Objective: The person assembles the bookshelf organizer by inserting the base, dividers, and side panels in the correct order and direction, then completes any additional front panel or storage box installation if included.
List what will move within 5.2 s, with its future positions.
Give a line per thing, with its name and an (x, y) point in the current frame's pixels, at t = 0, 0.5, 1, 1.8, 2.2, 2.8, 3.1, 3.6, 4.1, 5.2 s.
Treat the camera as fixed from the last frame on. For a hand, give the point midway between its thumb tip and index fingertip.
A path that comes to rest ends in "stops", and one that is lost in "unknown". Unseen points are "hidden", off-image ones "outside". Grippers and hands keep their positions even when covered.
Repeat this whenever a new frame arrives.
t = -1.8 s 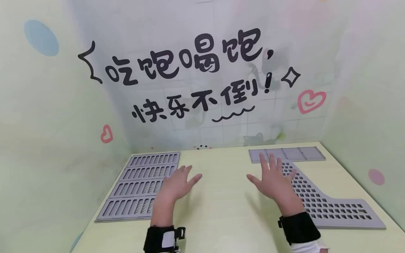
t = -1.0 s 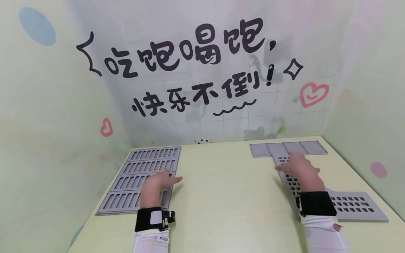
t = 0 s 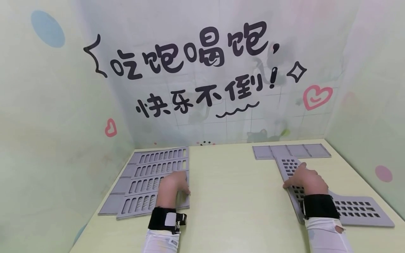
gray slotted base panel: (156, 181) (174, 181) (191, 180) (201, 180) (200, 181) (208, 184) (210, 185) (212, 185) (212, 187) (219, 192)
gray L-shaped lattice divider: (311, 196) (313, 184) (305, 158) (299, 156) (299, 159) (299, 161) (299, 161) (297, 158) (274, 131) (263, 137)
left hand: (181, 190) (197, 195) (214, 194) (222, 197) (209, 191) (217, 194) (219, 195) (221, 194) (222, 195) (230, 202)
right hand: (289, 174) (295, 162) (297, 140) (293, 144) (302, 157) (301, 160) (300, 161) (298, 159) (274, 133) (265, 136)

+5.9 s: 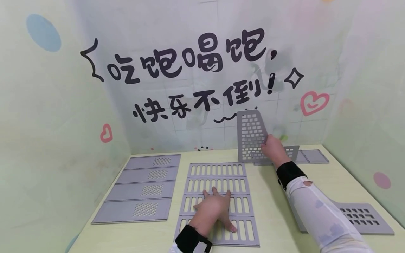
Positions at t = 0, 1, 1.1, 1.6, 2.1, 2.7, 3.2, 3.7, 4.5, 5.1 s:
gray L-shaped lattice divider: (257, 143) (254, 145) (254, 146) (239, 145) (207, 146) (202, 146) stops
gray L-shaped lattice divider: (298, 205) (298, 205) (298, 205) (298, 205) (298, 205) (298, 205) (298, 205) (313, 205) (312, 193) (298, 166)
right hand: (259, 142) (263, 153) (264, 154) (248, 156) (219, 156) (213, 151) (256, 169) (294, 178) (299, 174) (294, 149)

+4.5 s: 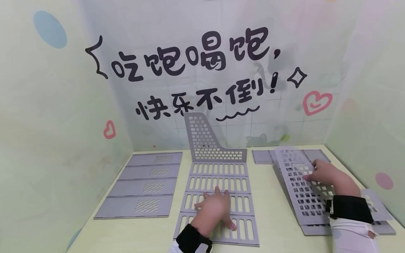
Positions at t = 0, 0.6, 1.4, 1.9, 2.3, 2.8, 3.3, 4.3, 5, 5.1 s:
gray L-shaped lattice divider: (315, 190) (301, 163) (296, 160) (282, 155) (274, 155) (270, 155) (262, 156) (256, 156) (240, 155) (236, 154)
right hand: (300, 173) (296, 148) (293, 164) (282, 161) (274, 161) (272, 159) (265, 157) (285, 164) (278, 161) (275, 161)

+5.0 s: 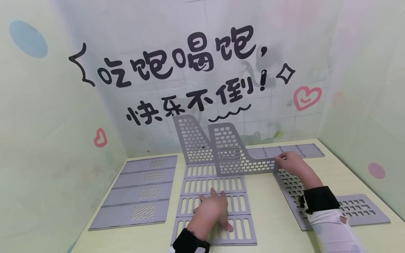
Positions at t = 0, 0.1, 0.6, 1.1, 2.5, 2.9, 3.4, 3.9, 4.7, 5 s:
gray L-shaped lattice divider: (233, 155) (229, 155) (218, 155) (202, 157) (197, 158) stops
gray L-shaped lattice divider: (299, 197) (299, 197) (299, 197) (299, 197) (299, 197) (299, 197) (299, 197) (303, 197) (300, 187) (286, 177)
right hand: (272, 158) (268, 158) (257, 160) (241, 168) (235, 173) (233, 177) (246, 178) (272, 175) (278, 166) (268, 150)

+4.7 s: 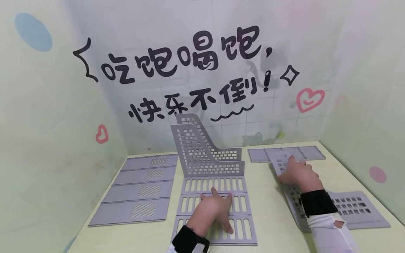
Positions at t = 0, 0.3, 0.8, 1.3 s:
gray L-shaped lattice divider: (305, 188) (293, 178) (267, 165) (268, 166)
right hand: (280, 167) (270, 150) (254, 143) (253, 145)

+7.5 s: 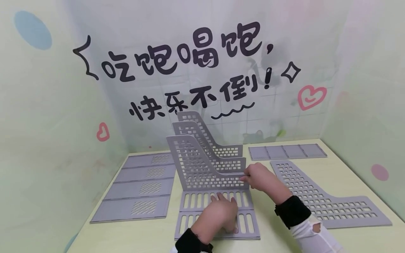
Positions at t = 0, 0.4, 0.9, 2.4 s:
gray slotted base panel: (216, 193) (219, 184) stops
gray L-shaped lattice divider: (202, 169) (205, 159) stops
gray L-shaped lattice divider: (311, 196) (311, 196) (309, 196) (277, 166)
left hand: (230, 215) (233, 210) (234, 208) (188, 197)
right hand: (239, 181) (244, 163) (277, 172) (265, 141)

